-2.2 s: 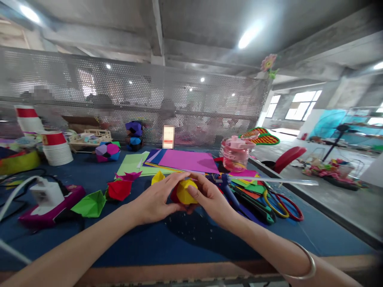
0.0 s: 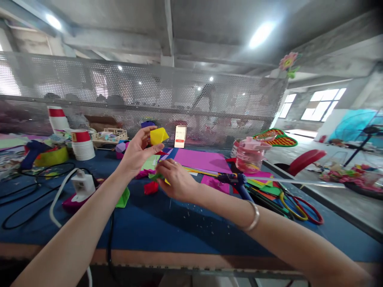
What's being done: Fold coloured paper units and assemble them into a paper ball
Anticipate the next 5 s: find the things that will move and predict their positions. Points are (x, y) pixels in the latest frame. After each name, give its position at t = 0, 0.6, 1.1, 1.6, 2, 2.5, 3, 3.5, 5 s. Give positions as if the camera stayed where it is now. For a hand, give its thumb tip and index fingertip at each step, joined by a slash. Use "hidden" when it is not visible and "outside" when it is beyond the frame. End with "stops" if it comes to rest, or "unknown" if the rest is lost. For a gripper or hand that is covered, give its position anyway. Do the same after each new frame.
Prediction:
partly assembled paper ball: (158, 138) (184, 169) (176, 159) (179, 164) (183, 168) (184, 170) (184, 170) (187, 173) (187, 172)
red folded paper unit: (151, 187) (176, 209) stops
green folded paper unit: (157, 173) (204, 167) (208, 166) (210, 170) (205, 167) (202, 167) (200, 167) (198, 171) (186, 183)
left hand: (165, 145)/(158, 128) (185, 163)/(188, 156) (178, 153)/(179, 150) (185, 163)/(182, 151) (191, 173)/(188, 158) (188, 167)/(188, 156) (188, 166)/(188, 157) (190, 168)/(191, 160) (178, 156)/(191, 166)
right hand: (157, 179)/(156, 177) (209, 160)/(205, 160) (211, 160)/(210, 156) (207, 168)/(206, 158) (206, 168)/(205, 158) (202, 170)/(200, 158) (199, 171)/(198, 159) (196, 173)/(195, 157) (196, 186)/(187, 187)

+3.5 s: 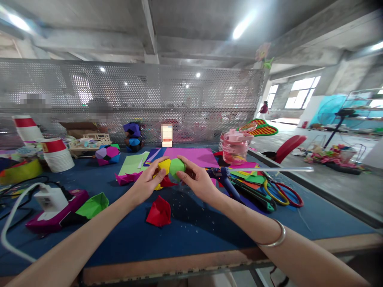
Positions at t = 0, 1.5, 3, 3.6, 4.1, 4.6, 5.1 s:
partly assembled paper ball: (168, 173) (166, 172) (138, 158) (119, 152) (141, 163) (153, 173) (154, 174)
green folded paper unit: (177, 170) (164, 184) (141, 167) (123, 161) (141, 172) (152, 185) (150, 188)
magenta folded paper unit: (128, 178) (128, 178) hidden hidden (164, 169) (165, 189) (166, 189)
left hand: (169, 167)/(171, 159) (157, 156)/(171, 165) (125, 142)/(147, 145) (100, 134)/(126, 136) (135, 146)/(145, 149) (156, 156)/(164, 160) (158, 160)/(164, 160)
right hand: (176, 172)/(176, 156) (177, 185)/(167, 188) (174, 171)/(167, 166) (135, 176)/(134, 173) (171, 165)/(171, 172) (170, 176)/(169, 182) (169, 176)/(172, 183)

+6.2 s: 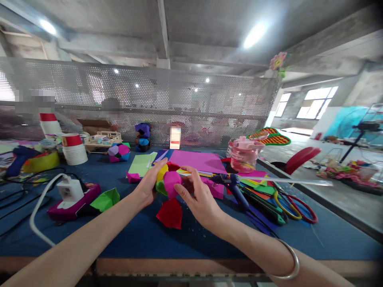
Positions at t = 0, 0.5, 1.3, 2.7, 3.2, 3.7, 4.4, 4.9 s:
partly assembled paper ball: (166, 178) (167, 179) (169, 182) (167, 172) (171, 169) (173, 171) (166, 161) (161, 159)
green folded paper unit: (161, 188) (163, 190) (164, 194) (165, 186) (173, 174) (181, 164) (172, 154) (168, 153)
magenta folded paper unit: (172, 184) (173, 182) (171, 184) (171, 174) (175, 171) (176, 173) (171, 167) (169, 164)
left hand: (170, 159)/(172, 164) (171, 163)/(174, 159) (172, 165)/(176, 162) (164, 157)/(172, 156) (164, 161)/(174, 158) (166, 156)/(178, 160) (162, 156)/(169, 154) (161, 156)/(166, 150)
right hand: (177, 184)/(180, 168) (177, 184)/(177, 172) (175, 187)/(175, 175) (174, 180)/(163, 189) (182, 173)/(177, 169) (182, 174)/(179, 167) (183, 175)/(181, 167) (181, 191)/(169, 183)

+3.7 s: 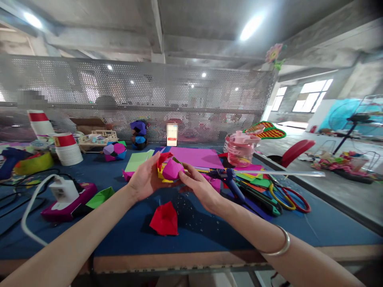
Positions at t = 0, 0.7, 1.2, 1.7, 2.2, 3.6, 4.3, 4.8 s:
partly assembled paper ball: (169, 167) (161, 158) (157, 156) (156, 157) (161, 160) (165, 164) (168, 171) (170, 173)
green folded paper unit: (177, 160) (167, 150) (163, 150) (163, 149) hidden hidden hidden hidden
magenta folded paper unit: (172, 170) (167, 164) (165, 161) (165, 162) (168, 167) hidden hidden hidden
yellow folded paper unit: (168, 181) (168, 181) (164, 181) (176, 171) (181, 167) (178, 171) (179, 175) (180, 176)
left hand: (161, 153)/(174, 157) (157, 152)/(164, 151) (156, 153)/(162, 146) (158, 152)/(161, 149) (164, 160)/(165, 153) (171, 169)/(172, 153) (176, 177)/(178, 163) (176, 179)/(180, 164)
right hand: (178, 170)/(175, 164) (179, 171)/(177, 164) (178, 187)/(166, 180) (182, 173)/(181, 171) (189, 160)/(186, 161) (184, 163)/(182, 166) (182, 167)/(181, 169) (182, 169)/(182, 171)

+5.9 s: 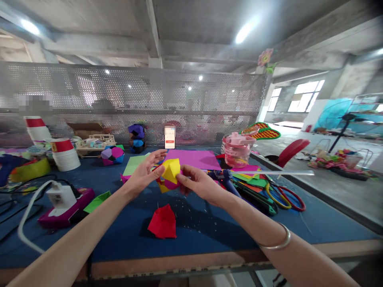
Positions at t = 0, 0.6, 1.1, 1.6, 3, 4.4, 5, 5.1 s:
partly assembled paper ball: (169, 175) (166, 182) (165, 183) (165, 183) (166, 184) (164, 182) (169, 177) (169, 179)
magenta folded paper unit: (171, 184) (169, 189) (170, 187) (171, 187) (170, 186) (169, 181) (169, 171) (171, 172)
yellow folded paper unit: (171, 170) (166, 175) (164, 173) (163, 172) (164, 174) (162, 169) stops
left hand: (165, 166)/(168, 153) (171, 172)/(175, 165) (167, 167)/(170, 162) (165, 165)/(169, 160) (169, 170)/(171, 164) (167, 167)/(169, 162) (163, 158)/(168, 161) (165, 159)/(170, 163)
right hand: (174, 175)/(172, 176) (169, 188)/(166, 179) (169, 190)/(167, 181) (170, 191)/(167, 182) (169, 190)/(165, 179) (169, 181)/(174, 169) (160, 204)/(177, 156) (160, 204)/(174, 158)

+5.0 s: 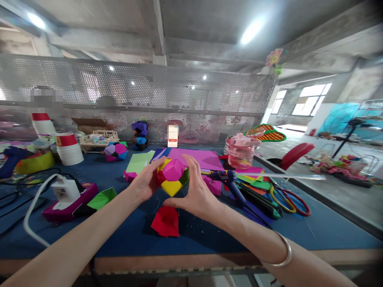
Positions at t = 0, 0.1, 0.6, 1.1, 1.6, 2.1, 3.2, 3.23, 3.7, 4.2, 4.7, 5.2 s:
partly assembled paper ball: (173, 176) (174, 178) (176, 180) (179, 175) (179, 172) (185, 176) (187, 179) (186, 179) (186, 179) (176, 171) (175, 170) (175, 174)
green folded paper unit: (185, 178) (185, 182) (186, 187) (186, 181) (186, 176) (190, 190) (185, 198) (185, 198) (185, 200) (174, 181) (173, 177) (173, 181)
magenta folded paper unit: (174, 170) (176, 171) (177, 174) (182, 169) (179, 166) (191, 171) (193, 176) (193, 177) (192, 177) hidden hidden hidden
left hand: (168, 157)/(172, 159) (170, 158)/(175, 161) (173, 161)/(177, 161) (180, 169)/(176, 156) (188, 183)/(178, 156) (186, 187)/(187, 160) (183, 173)/(190, 161) (182, 173)/(190, 161) (183, 174)/(190, 163) (167, 158)/(177, 160) (167, 159)/(176, 160) (171, 161)/(177, 159)
right hand: (164, 203)/(182, 155) (164, 203)/(180, 157) (165, 201)/(176, 162) (170, 190)/(182, 159) (173, 191)/(183, 157) (199, 160)/(191, 152) (193, 165)/(185, 172) (193, 165)/(185, 172) (193, 165)/(189, 175) (182, 175)/(187, 157) (178, 178)/(179, 177) (180, 178)/(182, 176)

